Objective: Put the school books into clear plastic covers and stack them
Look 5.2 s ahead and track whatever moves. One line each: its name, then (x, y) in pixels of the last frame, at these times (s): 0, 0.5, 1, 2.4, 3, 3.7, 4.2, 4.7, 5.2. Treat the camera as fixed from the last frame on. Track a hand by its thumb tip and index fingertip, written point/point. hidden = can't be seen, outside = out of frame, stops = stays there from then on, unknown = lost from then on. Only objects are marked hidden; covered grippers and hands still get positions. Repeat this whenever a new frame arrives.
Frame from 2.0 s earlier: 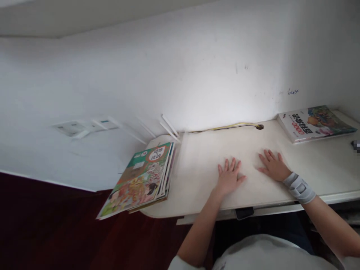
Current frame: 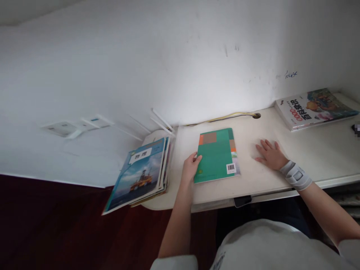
green illustrated textbook: (217, 155) (217, 152) (226, 151) (231, 155) (232, 154) (233, 152) stops
left hand: (201, 155)/(201, 155) (206, 157)/(204, 146) (250, 162)/(257, 155) (262, 168)/(268, 164) (257, 167)/(257, 153) (200, 159)/(194, 151) (199, 161)/(197, 152) (200, 162)/(203, 155) (200, 163)/(203, 155)

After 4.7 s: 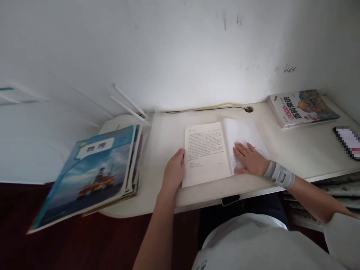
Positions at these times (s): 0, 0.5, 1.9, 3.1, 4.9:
green illustrated textbook: (226, 150) (226, 150) (231, 148) (243, 146) (235, 154)
left hand: (182, 159)/(186, 150) (182, 159)/(186, 150) (247, 163)/(252, 156) (227, 153)/(221, 140) (206, 143)/(206, 149)
right hand: (234, 173)/(233, 149) (241, 170)/(237, 150) (272, 146)/(270, 137) (286, 123)/(266, 126) (244, 146)/(243, 142)

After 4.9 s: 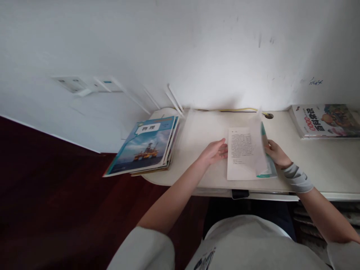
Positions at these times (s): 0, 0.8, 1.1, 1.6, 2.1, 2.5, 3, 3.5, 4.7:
green illustrated textbook: (251, 152) (251, 155) (252, 155) (286, 150) (277, 154) (279, 157) (279, 156) (279, 155) (283, 158)
left hand: (227, 138)/(226, 144) (241, 146)/(243, 145) (242, 147)/(244, 145) (278, 142)/(286, 143) (243, 143)/(249, 142) (251, 161)/(249, 148) (213, 153)/(207, 147) (209, 148)/(206, 142) (267, 173)/(262, 160)
right hand: (261, 147)/(259, 144) (247, 158)/(245, 146) (266, 146)/(267, 137) unknown

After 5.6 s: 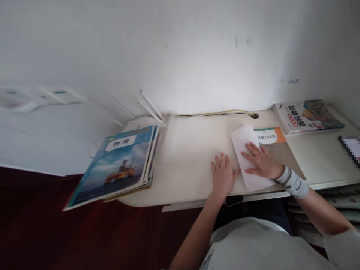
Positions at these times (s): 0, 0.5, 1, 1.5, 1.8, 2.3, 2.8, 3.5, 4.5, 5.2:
green illustrated textbook: (267, 158) (262, 159) (261, 159) (261, 159) (260, 159) (259, 156) (259, 154) (261, 154) (258, 154) (256, 153)
clear plastic book cover: (239, 161) (234, 163) (236, 161) (240, 161) (239, 160) (237, 157) (238, 155) stops
left hand: (236, 169)/(230, 156) (223, 166)/(218, 153) (231, 175)/(230, 163) (231, 179)/(227, 161) (232, 180)/(227, 161) (232, 185)/(233, 173) (218, 176)/(220, 177) (223, 177)/(221, 180) (226, 182)/(224, 184) (228, 179)/(228, 177)
right hand: (245, 170)/(241, 153) (240, 171)/(237, 159) (236, 171)/(231, 158) (248, 193)/(240, 174) (242, 187)/(238, 168) (241, 183)/(238, 165) (237, 183)/(233, 167) (231, 183)/(228, 171) (239, 155)/(236, 146) (239, 127)/(238, 123)

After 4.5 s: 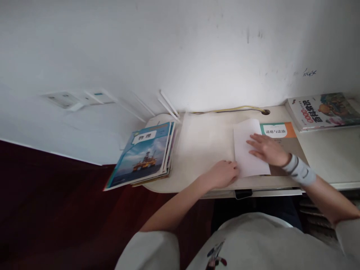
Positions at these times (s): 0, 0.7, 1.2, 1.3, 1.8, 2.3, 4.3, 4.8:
green illustrated textbook: (268, 149) (266, 149) (265, 150) (264, 150) (261, 150) (259, 151) (275, 151) (274, 151)
clear plastic book cover: (249, 150) (249, 149) (249, 148) (250, 149) (250, 150) (249, 151) (279, 152) (280, 152)
left hand: (236, 176)/(233, 177) (237, 173)/(237, 171) (251, 176)/(251, 168) (260, 174)/(263, 166) (253, 171)/(255, 160) (251, 172)/(253, 162) (282, 124)/(279, 113) (278, 135)/(275, 123)
right hand: (249, 150)/(245, 141) (249, 123)/(248, 118) (249, 124)/(247, 120) (249, 123)/(247, 119) (247, 133)/(244, 123) (243, 133)/(242, 124) unknown

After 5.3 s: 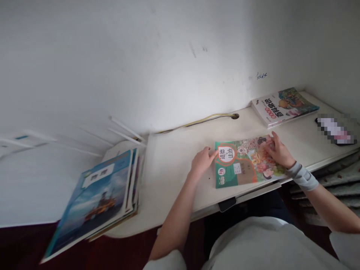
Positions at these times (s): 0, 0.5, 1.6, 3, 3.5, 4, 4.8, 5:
green illustrated textbook: (249, 161) (242, 166) (243, 164) (239, 161) stops
clear plastic book cover: (249, 158) (241, 162) (243, 160) (239, 159) (240, 163) (241, 163) (238, 159) (239, 160)
left hand: (217, 152)/(212, 151) (215, 152)/(215, 145) (210, 148)/(209, 150) (244, 167)/(240, 152) (228, 162)/(221, 151) (218, 155)/(213, 147) (206, 148)/(201, 141) (208, 149)/(208, 145)
right hand: (265, 146)/(271, 131) (249, 148)/(244, 137) (259, 135)/(259, 135) (234, 168)/(231, 153) (249, 155)/(247, 144) (248, 147)/(248, 137) (235, 142)/(234, 140) (235, 140)/(235, 142)

